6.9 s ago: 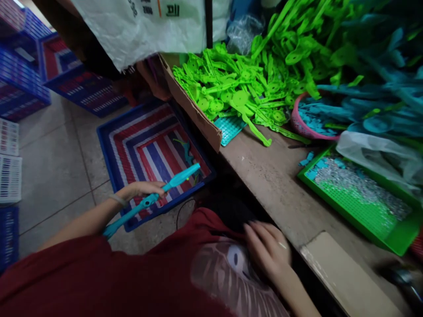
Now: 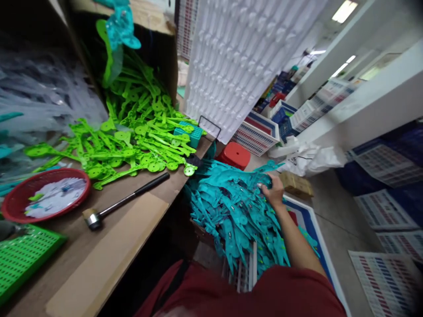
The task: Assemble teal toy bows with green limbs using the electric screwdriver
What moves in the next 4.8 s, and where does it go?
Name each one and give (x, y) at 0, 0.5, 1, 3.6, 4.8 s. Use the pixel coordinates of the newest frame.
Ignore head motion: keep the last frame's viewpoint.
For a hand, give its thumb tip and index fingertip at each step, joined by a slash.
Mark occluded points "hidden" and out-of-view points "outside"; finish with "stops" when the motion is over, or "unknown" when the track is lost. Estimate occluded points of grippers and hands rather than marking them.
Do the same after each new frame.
teal bow body half: (241, 180) (239, 174) (202, 238) (180, 205) (122, 230)
right hand: (261, 184)/(264, 174) (271, 193)/(272, 178) (249, 234)/(231, 222) unknown

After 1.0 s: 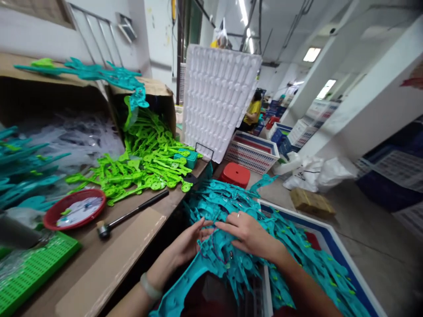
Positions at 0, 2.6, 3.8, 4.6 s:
teal bow body half: (202, 260) (179, 222) (126, 253) (108, 287)
left hand: (204, 219)/(211, 225) (109, 264)/(147, 244) unknown

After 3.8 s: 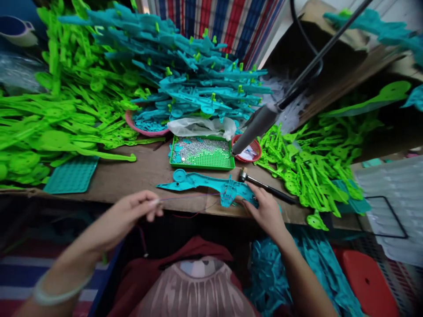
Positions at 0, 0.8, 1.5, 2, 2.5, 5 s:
teal bow body half: (223, 188) (209, 192) (202, 186) (202, 186) (202, 186) hidden
blue crate with striped lining: (53, 273) (53, 273) (53, 273) (53, 273) outside outside
left hand: (160, 201)/(160, 208) (176, 190)/(179, 189) (179, 179)/(183, 178) (111, 229)/(118, 221) (62, 314)/outside (62, 111)/(65, 122)
right hand: (244, 200)/(245, 185) (193, 221)/(184, 219) (200, 210)/(202, 188) unknown

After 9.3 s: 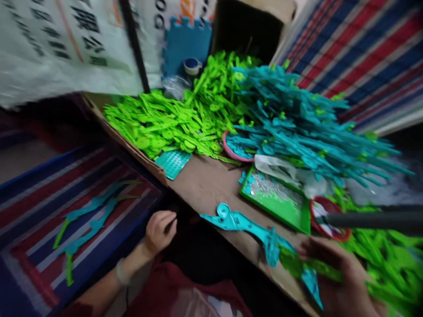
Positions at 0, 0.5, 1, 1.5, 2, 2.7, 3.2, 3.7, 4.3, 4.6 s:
teal bow body half: (268, 239) (268, 239) (268, 239) (268, 239) (268, 239) (268, 239) (268, 239) (268, 239) (289, 243) (291, 244)
green bow limb: (314, 267) (304, 229) (296, 228) (292, 236) (303, 233) (299, 238) (297, 245) (270, 217) (226, 198) (224, 199)
thin purple bowstring: hidden hidden (298, 264) (284, 275) (292, 276) (287, 281) (283, 291) (263, 260) (247, 221) (245, 223)
left hand: (181, 217)/(180, 215) (317, 236)/(303, 238) (298, 234)/(288, 226) (294, 246)/(288, 236) (293, 243)/(302, 231) (288, 248)/(297, 236) (284, 257)/(290, 246) (264, 231)/(265, 226) (238, 204)/(227, 206) (235, 203)/(224, 208)
right hand: (326, 261)/(310, 227) (328, 237)/(301, 210) (309, 245)/(303, 236) (308, 237)/(304, 241) (308, 239)/(305, 241) (301, 248)/(300, 246) (298, 251)/(305, 251) (281, 216)/(277, 212) (252, 232)/(247, 226) (254, 230)/(250, 224)

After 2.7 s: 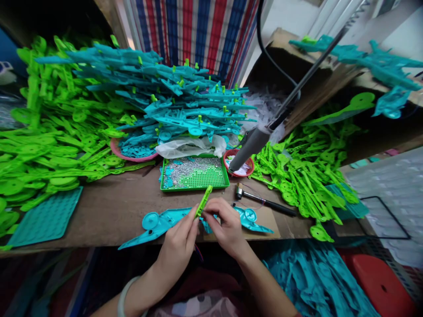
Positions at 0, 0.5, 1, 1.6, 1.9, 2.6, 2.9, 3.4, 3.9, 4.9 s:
teal bow body half: (202, 220) (202, 220) (202, 220) (210, 210) (211, 209) (217, 212) (220, 212) (218, 213) (220, 214) (217, 216)
green bow limb: (202, 206) (204, 212) (167, 210) (139, 215) (140, 216) (139, 215) (140, 213) (140, 213) (139, 212) (142, 212)
thin purple bowstring: (199, 253) (201, 262) (169, 257) (168, 220) (168, 224) (163, 221) (164, 221) (164, 220) (165, 222) hidden
left hand: (196, 221)/(203, 205) (198, 231)/(204, 215) (172, 224)/(177, 216) (150, 213)/(149, 219) (150, 212)/(147, 223) (152, 225)/(151, 226) (154, 221)/(157, 224) (153, 224)/(154, 226) (161, 228)/(155, 232) (164, 228)/(167, 221)
right hand: (205, 214)/(201, 213) (204, 218)/(208, 213) (160, 208)/(166, 203) (174, 227)/(169, 225) (176, 224)/(172, 220) (174, 220)/(175, 223) (174, 225)/(177, 228) (173, 220)/(171, 222) (172, 229)/(173, 231) (178, 224)/(173, 230)

